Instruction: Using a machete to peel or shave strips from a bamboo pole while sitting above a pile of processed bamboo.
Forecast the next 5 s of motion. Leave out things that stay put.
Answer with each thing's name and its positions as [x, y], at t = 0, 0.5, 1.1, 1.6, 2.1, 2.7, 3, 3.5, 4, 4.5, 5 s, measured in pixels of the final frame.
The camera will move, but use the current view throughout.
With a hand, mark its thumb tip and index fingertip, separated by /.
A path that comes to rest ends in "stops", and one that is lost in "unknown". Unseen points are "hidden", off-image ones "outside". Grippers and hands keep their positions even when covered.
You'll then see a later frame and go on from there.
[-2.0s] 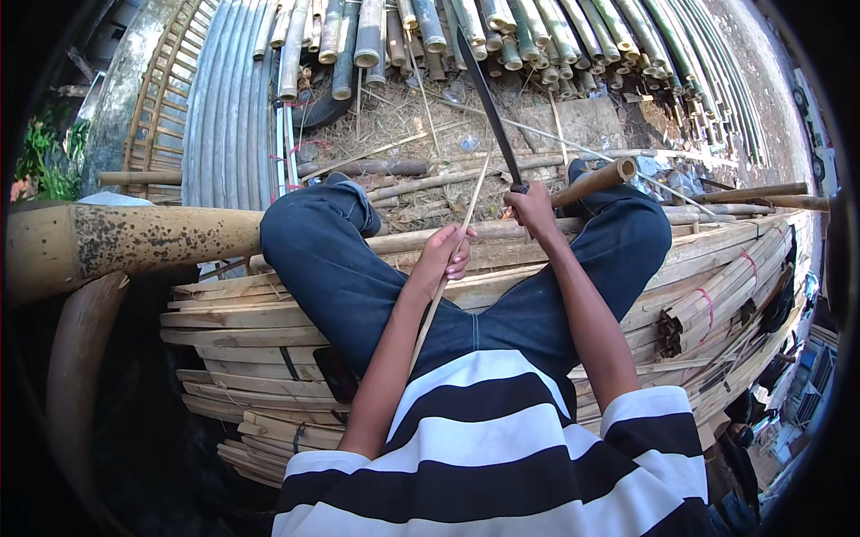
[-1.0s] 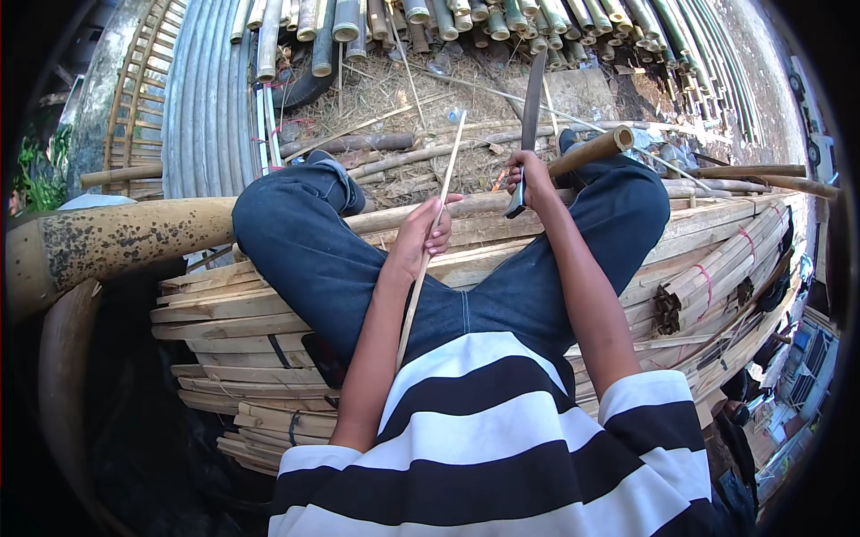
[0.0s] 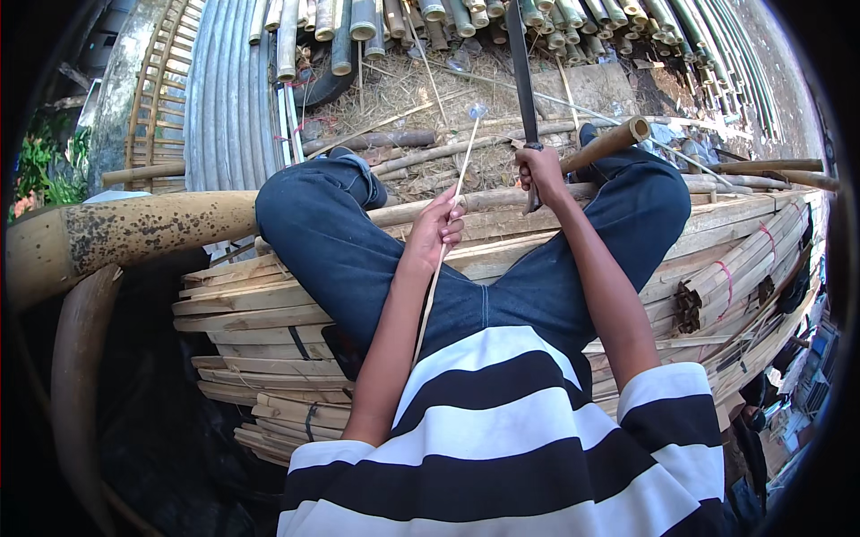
long machete with dark handle: [525, 102] [423, 135] [400, 157] [475, 93] [428, 138] [433, 125] [511, 122] [400, 172] [513, 106] [473, 95] [417, 159]
right hand: [516, 159]/[522, 166] [494, 181]/[506, 182] [485, 199]/[491, 193] [505, 167]/[514, 174] [495, 184]/[500, 180] [487, 190]/[497, 189] [513, 168]/[518, 175] [486, 195]/[490, 189] [512, 163]/[516, 172] [498, 164]/[502, 166] [467, 190]/[474, 187]

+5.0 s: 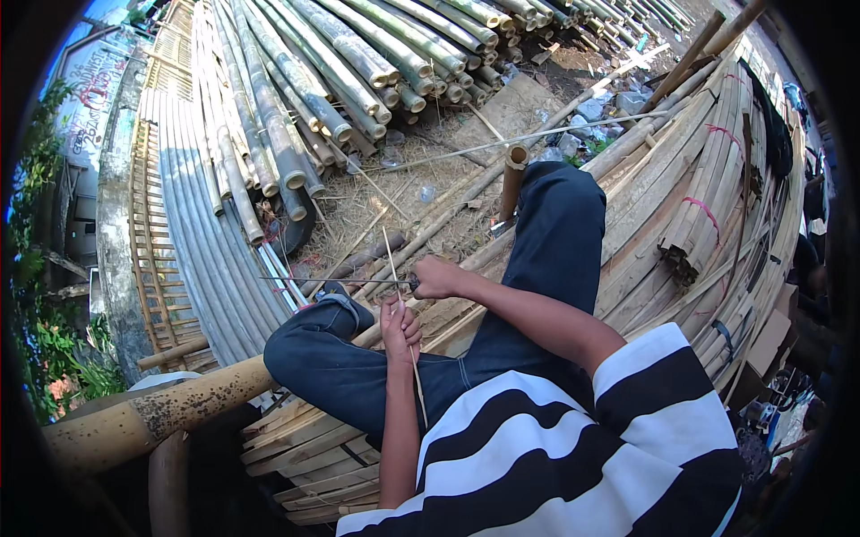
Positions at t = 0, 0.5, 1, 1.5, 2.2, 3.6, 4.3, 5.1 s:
long machete with dark handle: [370, 282] [426, 191] [393, 212] [365, 270] [385, 227] [422, 195] [371, 221] [418, 199]
right hand: [419, 286]/[426, 280] [442, 240]/[447, 246] [428, 260]/[437, 264] [433, 285]/[439, 277] [434, 265]/[443, 268] [443, 241]/[449, 246] [423, 263]/[435, 262] [437, 242]/[443, 248]

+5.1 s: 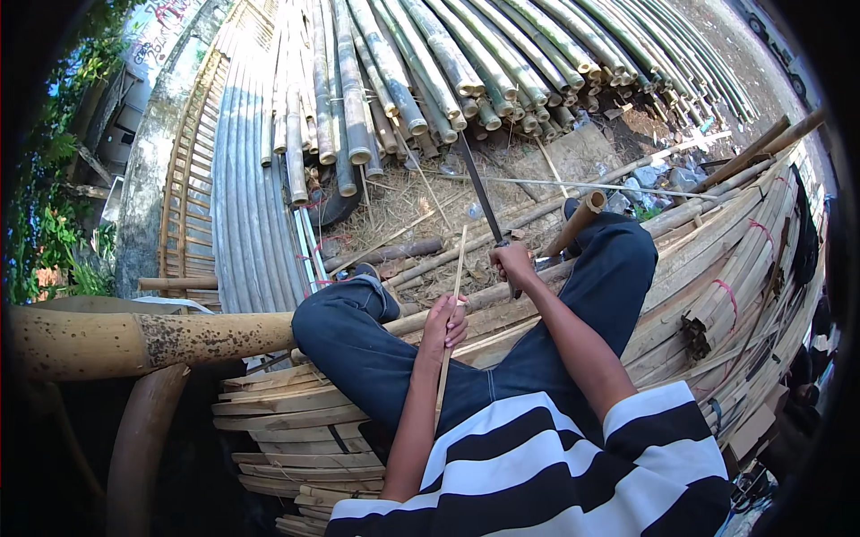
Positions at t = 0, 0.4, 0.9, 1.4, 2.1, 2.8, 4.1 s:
long machete with dark handle: [488, 212] [451, 208] [449, 209] [471, 208] [458, 222] [406, 263] [445, 206]
thin bamboo strip: [450, 329] [447, 331] [449, 334] [464, 335] [450, 335] [443, 339] [430, 343]
left hand: [449, 297]/[463, 299] [444, 299]/[455, 308] [448, 293]/[456, 307] [467, 304]/[469, 321] [454, 302]/[462, 315] [438, 306]/[446, 322] [437, 313]/[441, 334]
right hand: [493, 258]/[496, 264] [476, 268]/[485, 271] [476, 275]/[484, 278] [495, 260]/[502, 261] [491, 263]/[496, 263] [467, 285]/[476, 280] [459, 253]/[467, 264]

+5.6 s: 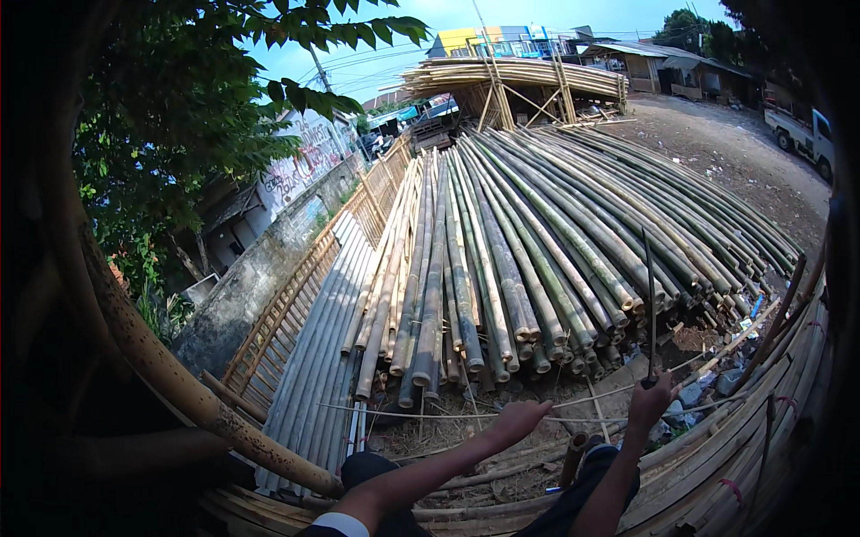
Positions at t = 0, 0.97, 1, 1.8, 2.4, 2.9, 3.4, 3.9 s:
long machete with dark handle: [652, 320] [528, 384] [525, 387] [532, 382] [523, 392] [500, 409] [521, 403] [519, 402]
thin bamboo strip: [524, 418] [443, 288] [446, 285] [505, 353] [505, 392] [453, 444] [419, 460] [385, 426]
left hand: [542, 412]/[543, 405] [437, 375]/[429, 360] [446, 404]/[444, 392] [503, 475]/[510, 474] [492, 490]/[499, 489] [418, 446]/[422, 447] [411, 431]/[416, 431] [341, 359]/[351, 359]
right hand: [645, 381]/[658, 371] [505, 416]/[505, 421] [506, 415]/[505, 419] [513, 409]/[509, 414] [505, 423]/[503, 427] [490, 435]/[494, 439] [507, 426]/[507, 431] [508, 427]/[508, 431]

